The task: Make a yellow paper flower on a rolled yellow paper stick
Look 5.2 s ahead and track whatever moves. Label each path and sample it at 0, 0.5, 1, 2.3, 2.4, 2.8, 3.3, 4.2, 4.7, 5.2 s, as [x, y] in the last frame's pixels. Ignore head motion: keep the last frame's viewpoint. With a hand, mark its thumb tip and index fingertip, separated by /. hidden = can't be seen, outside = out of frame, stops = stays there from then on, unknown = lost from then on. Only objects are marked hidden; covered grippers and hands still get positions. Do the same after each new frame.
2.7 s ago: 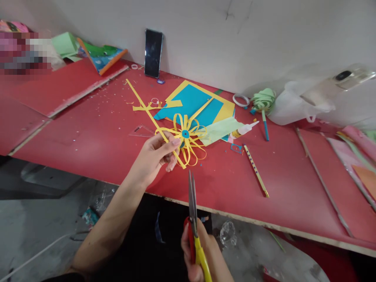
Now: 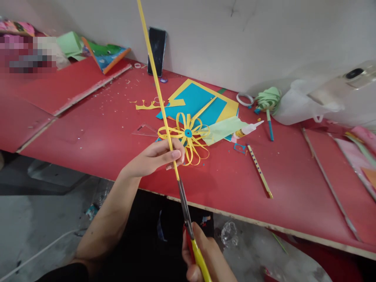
rolled yellow paper stick: [159, 90] [157, 91] [155, 92] [159, 97] [159, 97] [162, 100] [153, 107] [156, 110] [159, 107] [160, 105]
left hand: [181, 152]/[181, 161] [180, 153]/[179, 162] [179, 152]/[180, 162] [179, 150]/[181, 160] [179, 150]/[181, 159] [180, 152]/[180, 159] [172, 137]/[171, 148] [176, 142]/[175, 152] [176, 144]/[176, 155] [176, 145]/[176, 157]

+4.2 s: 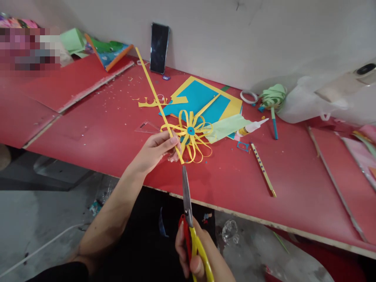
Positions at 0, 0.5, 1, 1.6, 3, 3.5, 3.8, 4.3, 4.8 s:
rolled yellow paper stick: [160, 106] [163, 103] [164, 101] [170, 96] [171, 89] [164, 92] [159, 102] [165, 99] [170, 100]
left hand: [179, 139]/[178, 149] [180, 141]/[179, 152] [180, 142]/[179, 154] [181, 144]/[180, 155] [181, 146]/[183, 156] [179, 146]/[180, 154] [173, 135]/[175, 146] [182, 145]/[178, 152] [183, 145]/[179, 155]

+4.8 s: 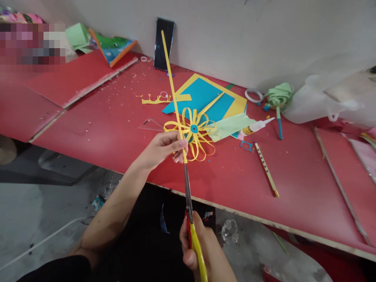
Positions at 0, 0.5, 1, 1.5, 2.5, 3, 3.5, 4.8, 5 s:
rolled yellow paper stick: [175, 96] [178, 100] [181, 102] [184, 99] [183, 91] [182, 90] [174, 92] [172, 103] [171, 103]
scissors with red and yellow handles: [191, 222] [191, 222] [192, 221] [191, 220] [192, 219] [193, 218] [193, 218] [206, 218] [206, 218]
left hand: [187, 142]/[182, 152] [187, 141]/[184, 152] [191, 144]/[184, 154] [191, 146]/[186, 156] [194, 147]/[185, 157] [193, 147]/[185, 157] [189, 145]/[182, 153] [183, 136]/[183, 149] [183, 137]/[184, 149]
right hand: [177, 245]/[183, 235] [181, 251]/[183, 236] [180, 248]/[182, 234] [176, 236]/[184, 227] [174, 234]/[184, 227] [178, 223]/[184, 228] [179, 223]/[187, 229] [191, 229]/[198, 228] [192, 232]/[197, 228]

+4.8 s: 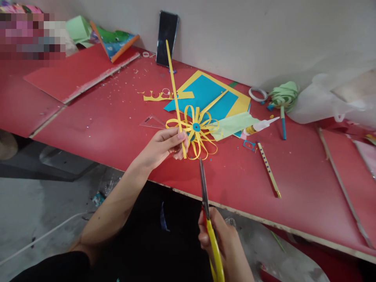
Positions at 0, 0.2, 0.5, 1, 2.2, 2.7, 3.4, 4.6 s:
rolled yellow paper stick: [176, 99] [174, 100] [175, 97] [173, 95] [176, 80] [181, 82] stops
scissors with red and yellow handles: [207, 217] [207, 217] [200, 217] [196, 218] [197, 216] stops
left hand: [185, 134]/[185, 147] [186, 135]/[186, 147] [187, 135]/[187, 149] [187, 135]/[186, 148] [192, 139]/[190, 153] [194, 142]/[191, 156] stops
right hand: [192, 228]/[198, 227] [193, 231]/[197, 226] [191, 241]/[193, 229] [184, 250]/[189, 229] [193, 245]/[191, 230] [187, 222]/[194, 230] [188, 216]/[192, 227] [188, 215]/[191, 226]

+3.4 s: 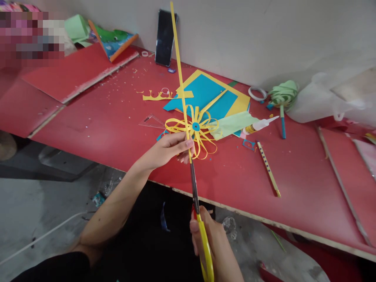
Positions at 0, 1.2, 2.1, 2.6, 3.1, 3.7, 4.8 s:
rolled yellow paper stick: [181, 82] [181, 82] [178, 81] [176, 81] [175, 82] [170, 93] [173, 99]
left hand: [194, 142]/[188, 155] [194, 141]/[188, 154] [193, 139]/[189, 151] [192, 139]/[191, 150] [192, 138]/[191, 150] [186, 133]/[187, 145] [186, 134]/[187, 148]

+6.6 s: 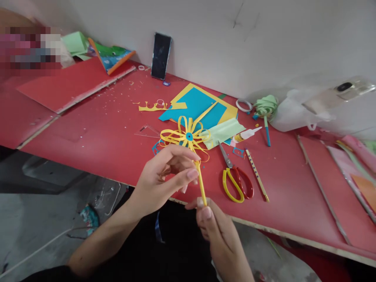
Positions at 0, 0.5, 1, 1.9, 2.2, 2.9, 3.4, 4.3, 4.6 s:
rolled yellow paper stick: [204, 199] [194, 201] [191, 193] [193, 196] [192, 196] [191, 192] stops
left hand: [197, 171]/[196, 161] [195, 146]/[198, 137] [189, 138]/[191, 132] [188, 142]/[187, 137] [187, 142]/[186, 138] [186, 144]/[183, 142] [188, 145]/[188, 138] stops
right hand: [203, 204]/[189, 212] [193, 181]/[181, 197] [191, 170]/[184, 179] [192, 173]/[186, 182] [191, 173]/[185, 182] stops

